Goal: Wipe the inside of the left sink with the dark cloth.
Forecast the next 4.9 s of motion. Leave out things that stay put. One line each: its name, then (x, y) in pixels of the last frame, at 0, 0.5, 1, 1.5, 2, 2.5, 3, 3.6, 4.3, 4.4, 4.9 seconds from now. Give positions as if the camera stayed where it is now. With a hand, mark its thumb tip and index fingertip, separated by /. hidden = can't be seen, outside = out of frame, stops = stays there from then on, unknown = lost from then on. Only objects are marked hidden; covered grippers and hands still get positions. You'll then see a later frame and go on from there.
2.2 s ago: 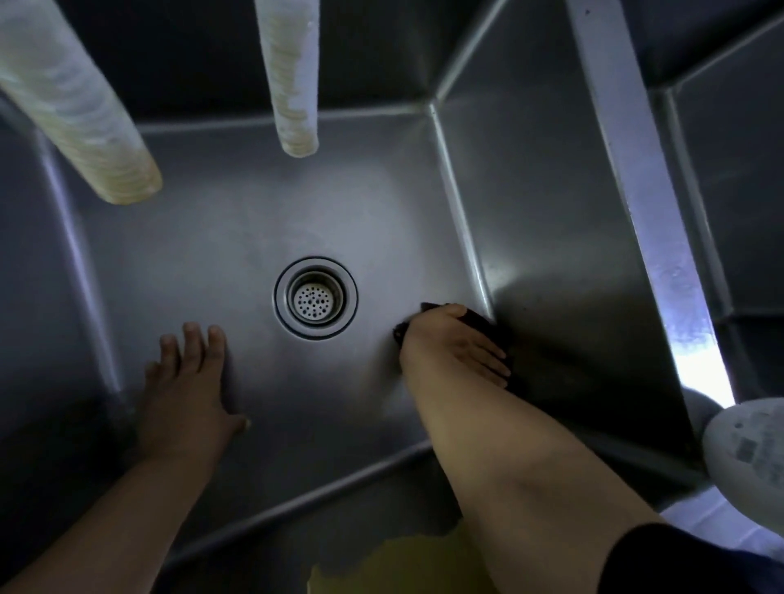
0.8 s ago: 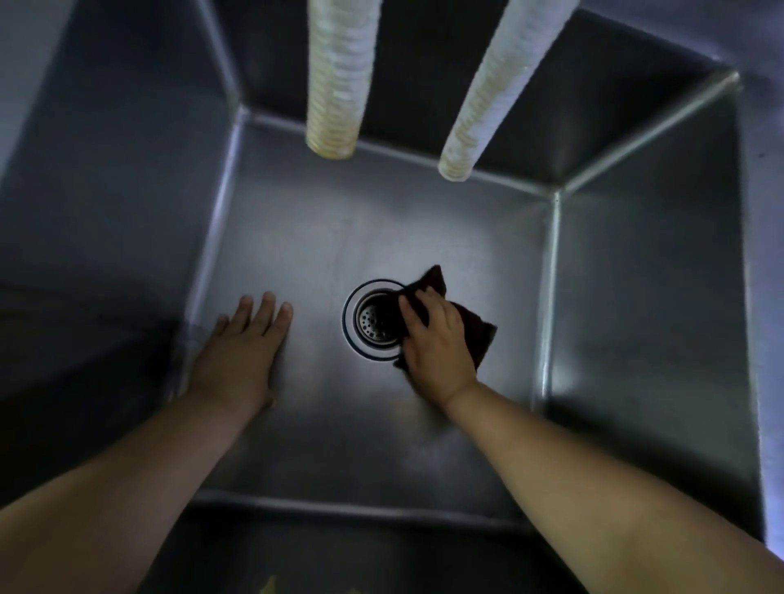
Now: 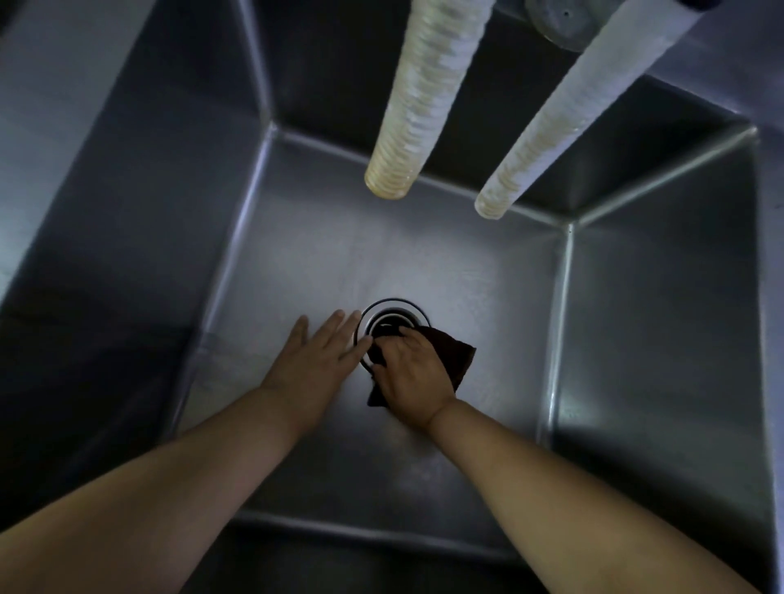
dark brown cloth: (429, 356) (430, 348) (434, 354) (432, 349) (433, 351) (438, 351) (436, 351) (472, 301) (307, 291) (328, 258) (478, 316)
left hand: (324, 374)/(370, 324) (333, 375)/(376, 322) (329, 375)/(377, 319) (329, 374)/(378, 321) (327, 376)/(378, 321) (327, 375)/(379, 318) (326, 377)/(380, 318) (321, 394)/(365, 308) (241, 371)/(234, 316) (243, 367)/(236, 316) (248, 366)/(242, 332)
right hand: (379, 367)/(380, 346) (378, 366)/(383, 334) (382, 363)/(382, 340) (379, 366)/(380, 341) (375, 354)/(381, 340) (390, 351)/(389, 347) (390, 363)/(385, 339) (438, 335)/(432, 297) (300, 341)/(273, 309) (311, 300)/(291, 263) (449, 346)/(460, 299)

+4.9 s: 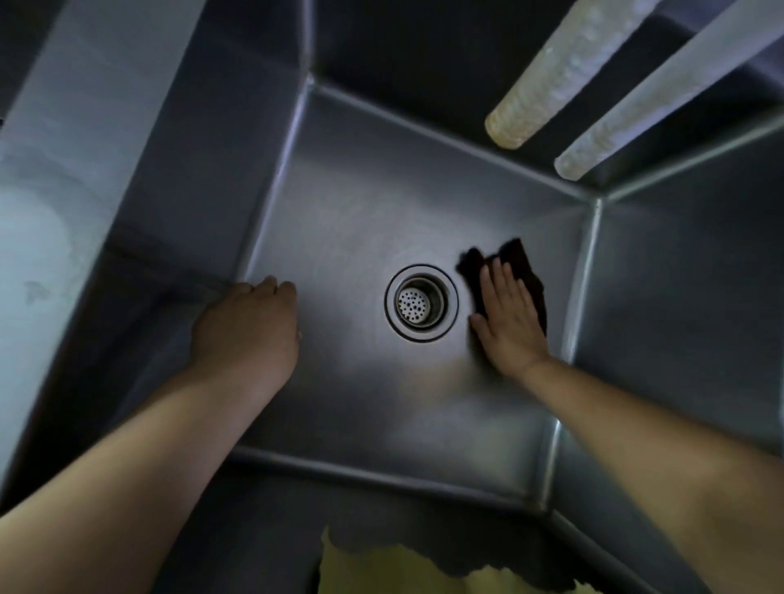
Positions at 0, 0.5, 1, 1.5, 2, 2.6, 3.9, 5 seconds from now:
dark brown cloth: (505, 284) (362, 379) (475, 346) (374, 194) (418, 163) (553, 295) outside outside
left hand: (295, 318)/(287, 287) (299, 336)/(295, 304) (303, 341)/(302, 298) (303, 322)/(306, 276) (306, 329)/(310, 279) (310, 333)/(316, 285) outside outside
right hand: (474, 312)/(488, 267) (351, 434)/(325, 395) (467, 392)/(442, 347) (348, 235)/(338, 188) (389, 184)/(388, 144) (509, 304)/(535, 267) outside outside

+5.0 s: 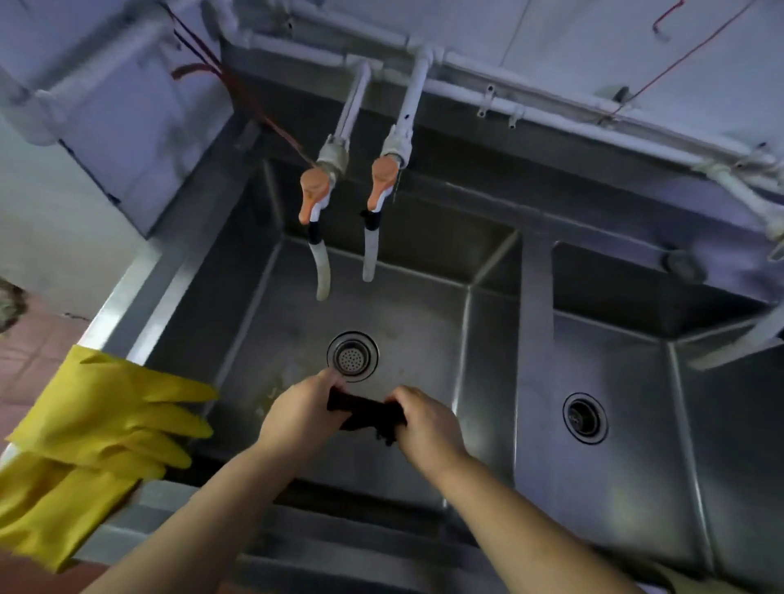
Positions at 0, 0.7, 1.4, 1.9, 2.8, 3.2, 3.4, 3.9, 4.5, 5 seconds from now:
dark brown cloth: (365, 414) (399, 427) (438, 318) (423, 317) (403, 290) (399, 321) (423, 350) (421, 334) (321, 311) (310, 290)
left hand: (344, 410)/(343, 394) (337, 401)/(349, 376) (337, 405)/(337, 347) (337, 404)/(337, 347) (339, 403)/(338, 344) (338, 403)/(338, 347) (336, 402)/(337, 345) (311, 370)/(303, 329) (278, 378)/(271, 350) (272, 377)/(265, 353)
right hand: (388, 425)/(382, 409) (396, 443)/(418, 433) (414, 314)/(450, 306) (393, 324)/(416, 304) (374, 291)/(398, 270) (374, 335)/(382, 310) (395, 358)/(414, 340) (392, 337)/(415, 316) (295, 324)/(307, 295) (286, 305)/(294, 276)

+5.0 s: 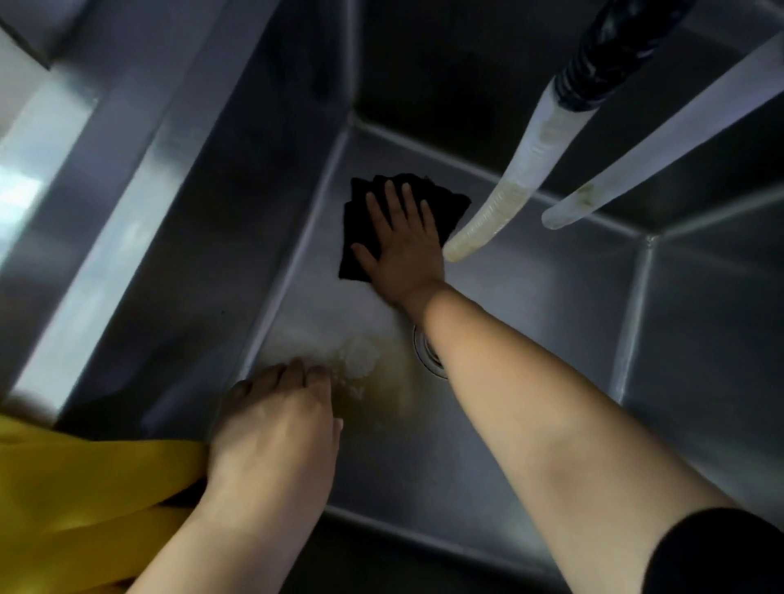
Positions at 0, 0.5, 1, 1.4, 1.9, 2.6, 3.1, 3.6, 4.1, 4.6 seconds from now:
dark brown cloth: (398, 225) (594, 278) (451, 196) (368, 181) (408, 357) (380, 370) (318, 296) (269, 410) (421, 469) (348, 376)
left hand: (349, 399)/(335, 347) (368, 407)/(350, 342) (351, 428)/(334, 377) (344, 380)/(339, 334) (335, 386)/(341, 357) (184, 306)/(215, 285) (217, 299)/(240, 288) (215, 307)/(233, 298) (219, 310)/(245, 296) (261, 331)/(277, 311)
right hand: (358, 246)/(373, 197) (558, 278)/(597, 248) (407, 185)/(460, 169) (321, 204)/(342, 157) (387, 411)/(376, 352) (338, 419)/(354, 341) (266, 340)/(287, 273) (266, 486)/(224, 458) (435, 533)/(386, 514) (322, 427)/(309, 365)

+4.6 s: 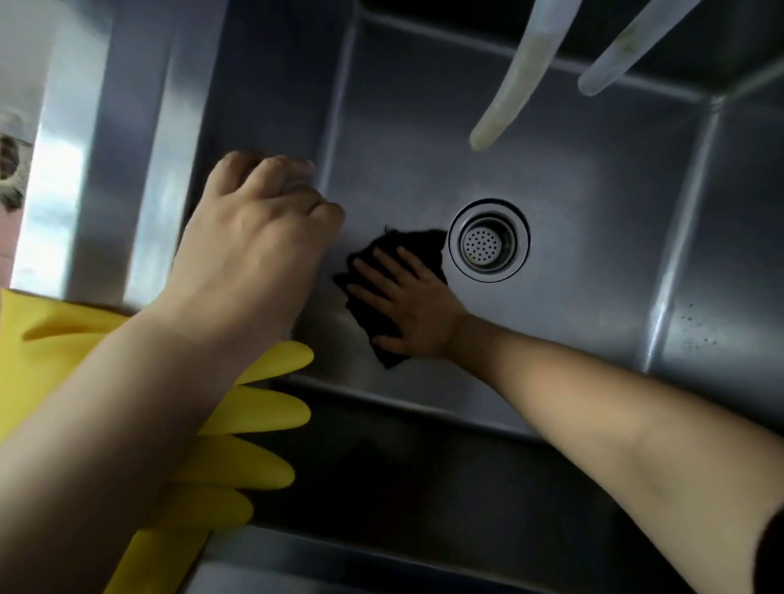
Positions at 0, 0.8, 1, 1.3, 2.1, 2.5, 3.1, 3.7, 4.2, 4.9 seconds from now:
dark brown cloth: (392, 288) (357, 348) (436, 366) (525, 360) (515, 174) (538, 263) (506, 261) (510, 257) (513, 254) (521, 261)
left hand: (307, 238)/(318, 221) (299, 240)/(312, 224) (304, 243)/(316, 224) (328, 261)/(345, 243) (399, 284)/(414, 239) (409, 296)/(454, 246) (399, 295)/(454, 246) (434, 286)/(481, 213) (435, 287)/(481, 215) (437, 293)/(482, 216)
right hand: (375, 335)/(355, 281) (363, 399)/(328, 384) (451, 414)/(409, 399) (522, 413)/(489, 368) (474, 188)/(493, 136) (496, 279)/(505, 235) (467, 256)/(474, 230) (471, 265)/(474, 232) (472, 264)/(483, 261) (484, 288)/(493, 254)

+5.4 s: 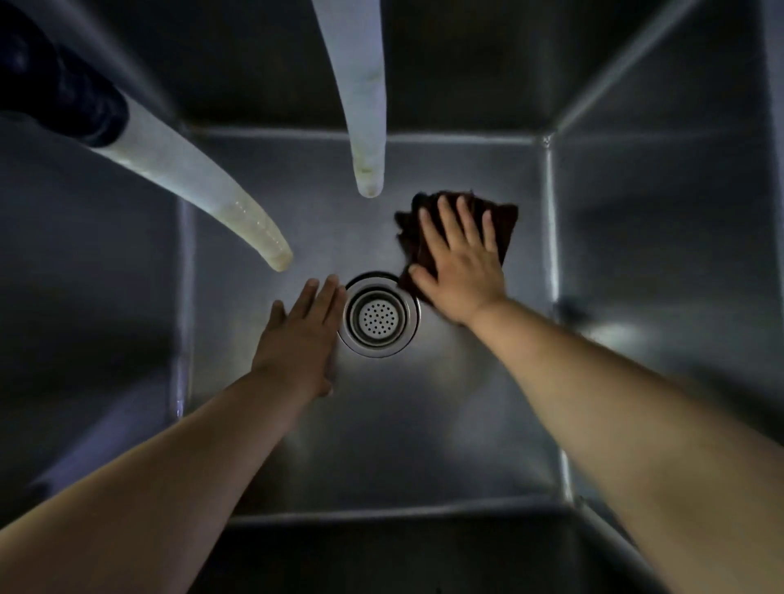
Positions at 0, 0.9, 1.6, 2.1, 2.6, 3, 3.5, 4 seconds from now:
dark brown cloth: (456, 235) (429, 412) (481, 307) (514, 214) (571, 340) (579, 372) (577, 354) (582, 498)
left hand: (329, 385)/(338, 282) (338, 361)/(348, 287) (524, 358)/(519, 291) (546, 229)/(547, 194) (599, 330)/(576, 297) (613, 370)/(570, 346) (593, 371)/(580, 341) (579, 520)/(580, 506)
right hand: (413, 267)/(426, 211) (462, 393)/(448, 356) (704, 259)/(699, 274) (719, 247)/(715, 271) (712, 253)/(704, 272) (719, 254)/(711, 274) (722, 251)/(710, 266) (731, 256)/(713, 264)

